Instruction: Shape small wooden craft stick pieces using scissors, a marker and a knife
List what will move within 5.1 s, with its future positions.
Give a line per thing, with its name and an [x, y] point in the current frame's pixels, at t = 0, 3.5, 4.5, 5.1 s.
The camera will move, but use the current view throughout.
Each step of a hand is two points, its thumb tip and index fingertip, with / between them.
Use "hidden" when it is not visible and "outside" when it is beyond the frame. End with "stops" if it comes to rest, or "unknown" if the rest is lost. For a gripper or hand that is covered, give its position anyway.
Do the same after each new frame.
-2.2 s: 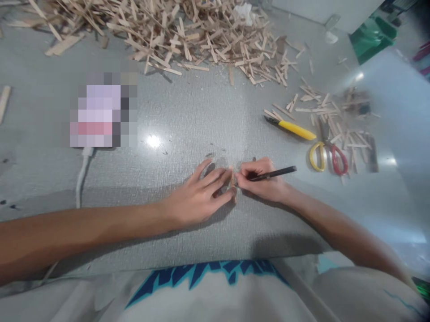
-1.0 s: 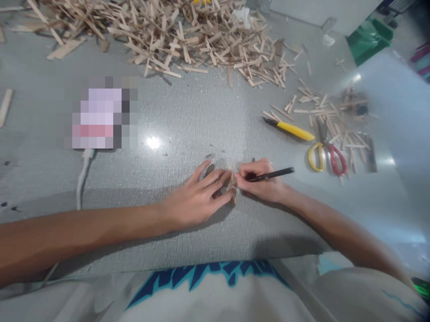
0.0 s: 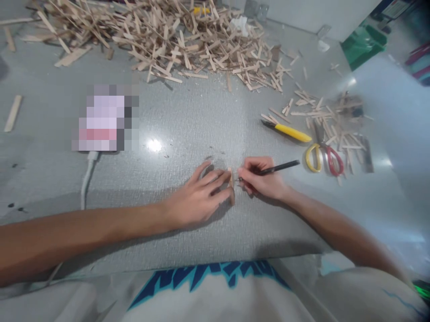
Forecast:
black marker pen: [271, 170] [258, 161] stops
left hand: [218, 195]/[230, 193] [241, 76]/[256, 97] [215, 116]/[266, 114] [212, 167]/[226, 168]
right hand: [232, 171]/[248, 182] [198, 174]/[172, 163] [228, 154]/[209, 130] [302, 124]/[291, 115]

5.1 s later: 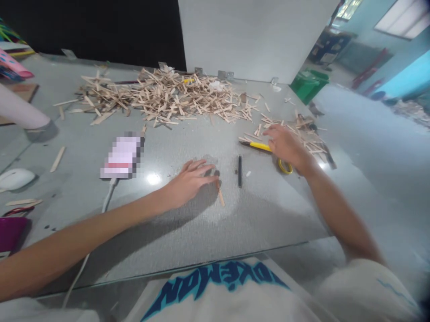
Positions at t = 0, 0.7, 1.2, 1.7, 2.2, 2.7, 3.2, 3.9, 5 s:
black marker pen: [240, 171] [240, 171] [240, 171] [240, 171] [254, 164] [260, 158] stops
yellow utility knife: [257, 146] [270, 138] [270, 149] [281, 152] [273, 153] [264, 170] [249, 189] [249, 189] [248, 195]
small wooden craft stick piece: [220, 194] [218, 184] [218, 183] [218, 184] [220, 184] [220, 189] stops
left hand: [205, 180]/[217, 181] [202, 186]/[204, 190] [199, 184]/[207, 186] [198, 200]/[213, 188] [209, 198]/[216, 189] [218, 211]/[223, 194] [216, 212]/[224, 199] stops
right hand: [269, 140]/[261, 135] [278, 134]/[275, 134] [260, 155]/[265, 153] [260, 165]/[255, 160] [255, 154]/[259, 153] [235, 180]/[237, 179] [220, 187]/[225, 186] [221, 186]/[225, 189] [221, 188]/[224, 192]

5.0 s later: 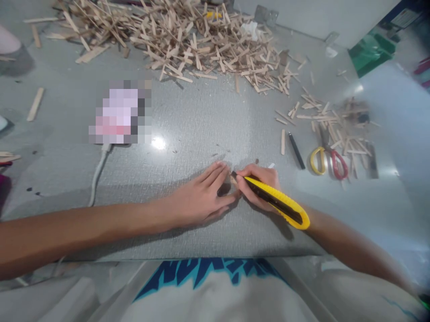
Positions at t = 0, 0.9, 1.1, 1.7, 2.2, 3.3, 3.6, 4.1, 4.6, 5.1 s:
yellow utility knife: [274, 198] [273, 202] [275, 203] [275, 208] [281, 204] [274, 198] [275, 199] [274, 206] [277, 208] [282, 203]
left hand: [227, 204]/[239, 194] [227, 205]/[238, 189] [225, 203]/[239, 189] [220, 198]/[239, 189] [224, 204]/[244, 189] [226, 204]/[239, 189] [225, 204]/[238, 188] [223, 205]/[239, 187] [221, 201]/[240, 187] [220, 203]/[242, 187]
right hand: [238, 178]/[240, 184] [239, 180]/[241, 186] [240, 181]/[240, 187] [241, 184]/[242, 191] [243, 182]/[244, 188] [239, 179]/[240, 182] [239, 179]/[241, 185] [241, 182]/[242, 190] [242, 185]/[244, 192] [244, 181]/[246, 185]

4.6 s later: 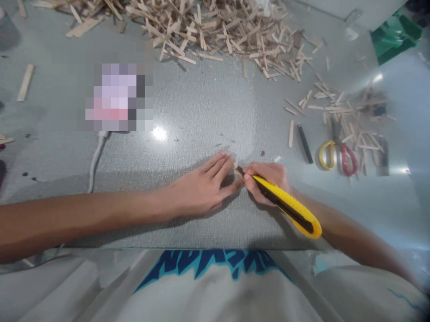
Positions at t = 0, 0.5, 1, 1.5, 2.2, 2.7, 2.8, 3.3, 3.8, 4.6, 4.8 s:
yellow utility knife: [282, 202] [288, 198] [283, 182] [277, 163] [261, 170] [260, 175] [259, 175] [259, 175] [253, 177] stops
small wooden craft stick piece: [237, 171] [238, 171] [229, 180] [227, 150] [233, 169] [229, 170] [229, 170] [229, 169] [234, 169] stops
left hand: [224, 193]/[243, 179] [222, 195]/[245, 180] [210, 175]/[220, 175] [216, 155]/[213, 159] [224, 166]/[221, 176] [223, 168]/[217, 181] [223, 168]/[216, 181] [222, 167]/[214, 181] [225, 169]/[215, 178] stops
right hand: [246, 177]/[248, 185] [249, 174]/[250, 178] [255, 158]/[252, 158] [290, 151]/[280, 134] [259, 176]/[248, 162] [256, 179]/[258, 179] [257, 179]/[259, 180] [256, 179]/[262, 180] [262, 176]/[263, 180] [258, 174]/[262, 180] [260, 170]/[262, 176]

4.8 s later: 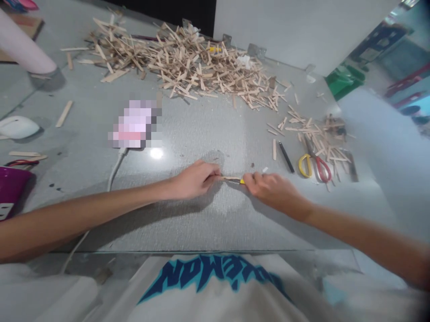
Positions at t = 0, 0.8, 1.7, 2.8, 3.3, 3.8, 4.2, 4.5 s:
right hand: [251, 178]/[254, 184] [251, 178]/[251, 184] [253, 180]/[251, 185] [259, 182]/[257, 184] [258, 187]/[256, 190] [252, 188]/[253, 190] [248, 187]/[251, 188] [252, 191]/[251, 196]

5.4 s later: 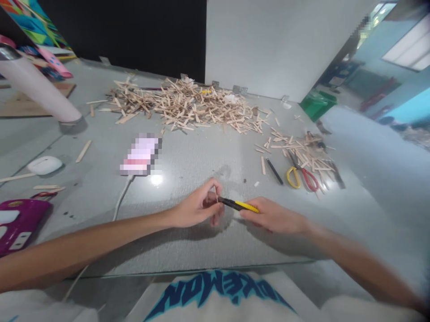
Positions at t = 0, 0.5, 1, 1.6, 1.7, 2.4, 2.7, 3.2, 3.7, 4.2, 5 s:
yellow utility knife: [245, 207] [254, 210] [249, 202] [245, 195] [244, 196] [246, 200] [246, 200] [246, 201] [242, 199] [242, 196] [237, 195]
left hand: [226, 205]/[218, 199] [229, 209]/[221, 202] [221, 186]/[223, 191] [217, 185]/[214, 198] [219, 187]/[214, 200] [219, 191]/[215, 200] [218, 191]/[214, 201] [218, 190]/[211, 203] [216, 191]/[209, 203] stops
right hand: [237, 213]/[253, 221] [251, 218]/[270, 223] unknown

